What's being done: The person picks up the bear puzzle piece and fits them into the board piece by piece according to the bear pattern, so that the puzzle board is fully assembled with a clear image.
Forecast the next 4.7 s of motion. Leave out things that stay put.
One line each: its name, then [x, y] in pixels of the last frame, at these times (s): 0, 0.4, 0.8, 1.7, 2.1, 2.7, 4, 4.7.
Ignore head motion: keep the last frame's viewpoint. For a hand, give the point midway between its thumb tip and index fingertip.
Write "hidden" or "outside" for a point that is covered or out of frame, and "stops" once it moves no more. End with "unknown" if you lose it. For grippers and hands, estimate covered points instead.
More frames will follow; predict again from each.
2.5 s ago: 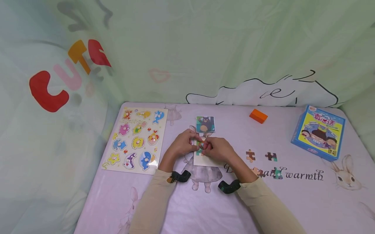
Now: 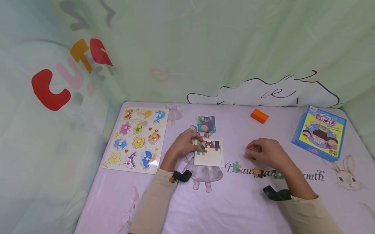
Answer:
brown bear chest puzzle piece: [252, 157] [251, 154] [252, 154] [251, 153] [248, 154] [232, 150] [209, 152] [208, 152]
right hand: [254, 152] [258, 155] [259, 155] [260, 156] [257, 152] [242, 147] [220, 148] [220, 149]

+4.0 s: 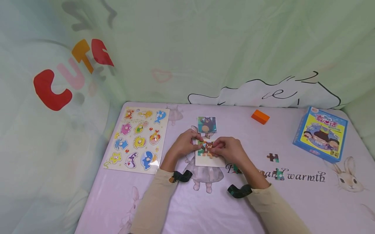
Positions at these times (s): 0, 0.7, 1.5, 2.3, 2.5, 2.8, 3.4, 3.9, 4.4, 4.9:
right hand: [220, 148] [220, 149] [223, 148] [223, 148] [223, 149] [222, 150] [223, 148] [224, 148] [254, 147] [275, 152]

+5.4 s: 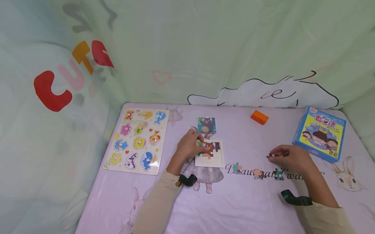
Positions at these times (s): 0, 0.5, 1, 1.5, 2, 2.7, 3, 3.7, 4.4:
dark brown and teal puzzle piece: [272, 156] [272, 157] [252, 155] [227, 153] [217, 153] stops
right hand: [277, 156] [277, 156] [259, 153] [237, 150] [228, 149] stops

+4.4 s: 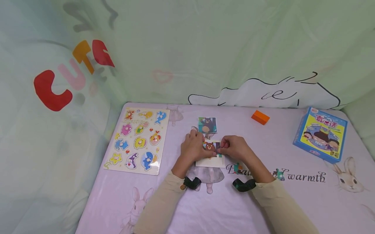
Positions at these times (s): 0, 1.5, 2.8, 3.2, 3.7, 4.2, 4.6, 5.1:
teal corner puzzle piece: [238, 168] [238, 168] [238, 167] [229, 163] [217, 158] [207, 157] [203, 156] [202, 158]
left hand: [218, 148] [209, 145] stops
right hand: [229, 149] [234, 155] [245, 166] [236, 159] [226, 156] [217, 154] [214, 154] [212, 155]

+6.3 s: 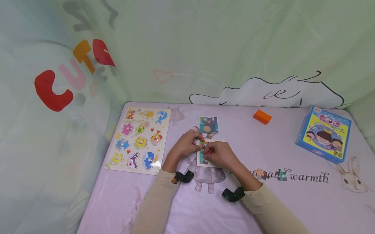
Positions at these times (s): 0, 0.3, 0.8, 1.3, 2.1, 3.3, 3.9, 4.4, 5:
right hand: [213, 155] [213, 155] [213, 155] [218, 156] [231, 157] [253, 161] [266, 169] [269, 173] [263, 170]

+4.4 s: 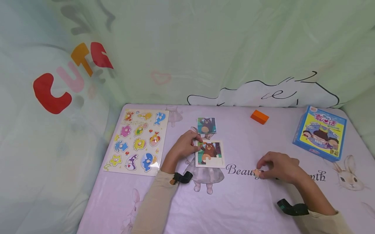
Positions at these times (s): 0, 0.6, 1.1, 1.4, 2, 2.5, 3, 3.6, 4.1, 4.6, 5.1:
orange bear belly puzzle piece: [258, 173] [253, 170] [233, 161] [221, 159] [209, 159] stops
left hand: [209, 145] [209, 145] [209, 145] [209, 145] [209, 145] [209, 145] [210, 145] [213, 150] stops
right hand: [266, 172] [261, 169] [241, 160] [232, 157] [223, 158] stops

